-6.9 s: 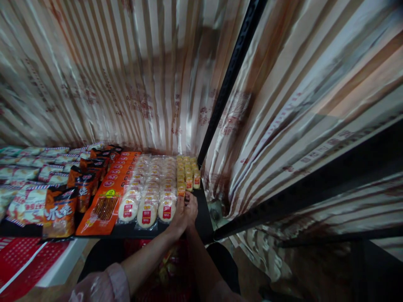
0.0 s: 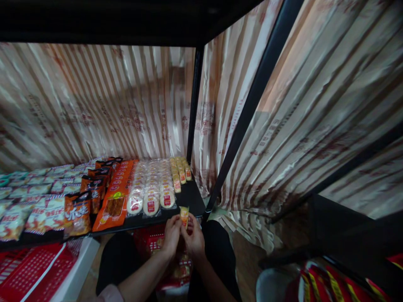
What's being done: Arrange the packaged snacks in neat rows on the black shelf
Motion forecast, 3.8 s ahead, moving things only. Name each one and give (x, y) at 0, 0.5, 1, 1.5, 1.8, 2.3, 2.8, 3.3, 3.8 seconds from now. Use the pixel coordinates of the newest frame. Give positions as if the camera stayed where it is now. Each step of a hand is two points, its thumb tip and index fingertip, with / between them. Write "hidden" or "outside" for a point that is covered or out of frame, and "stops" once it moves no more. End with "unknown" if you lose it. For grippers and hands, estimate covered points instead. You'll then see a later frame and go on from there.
small yellow wrapped cake: (184, 216) (186, 205) (188, 194) (187, 184) (186, 180) (184, 179) stops
left hand: (181, 218)/(182, 217) (184, 209)/(185, 207) (186, 200)/(187, 196) (185, 199)/(187, 191) (182, 193)/(187, 187) (183, 191)/(186, 187) (185, 189)/(188, 185) (183, 190)/(186, 185) (187, 192)/(190, 187)
right hand: (183, 224)/(186, 214) (186, 213)/(188, 203) unknown

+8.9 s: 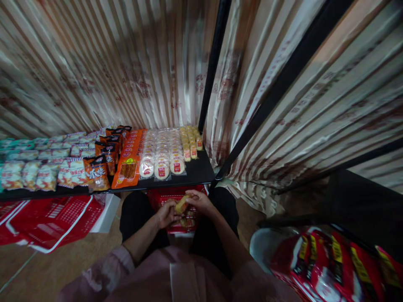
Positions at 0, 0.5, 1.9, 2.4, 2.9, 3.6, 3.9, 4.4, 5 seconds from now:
small yellow wrapped cake: (182, 205) (191, 196) (199, 171) (196, 167) (201, 165) (204, 153) (204, 149) (203, 146) (202, 147)
left hand: (178, 207)/(183, 205) (190, 199)/(189, 198) (195, 164)/(196, 172) (194, 167)/(194, 168) (201, 171)/(201, 168) (199, 159)/(200, 154) stops
right hand: (186, 200)/(185, 194) (191, 192)/(188, 185) (202, 179)/(202, 168) (201, 175)/(205, 166) (201, 167)/(205, 164) (203, 157)/(208, 151) (204, 153)/(208, 147) (202, 151)/(207, 145) (203, 154)/(203, 149)

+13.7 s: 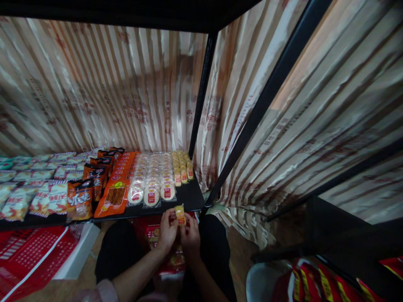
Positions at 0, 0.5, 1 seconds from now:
small yellow wrapped cake: (181, 216) (186, 197) (189, 188)
left hand: (176, 221)/(177, 212) (182, 201)/(182, 193) (187, 191)/(188, 190)
right hand: (184, 224)/(183, 215) (187, 208)/(190, 196) (190, 199)/(193, 188)

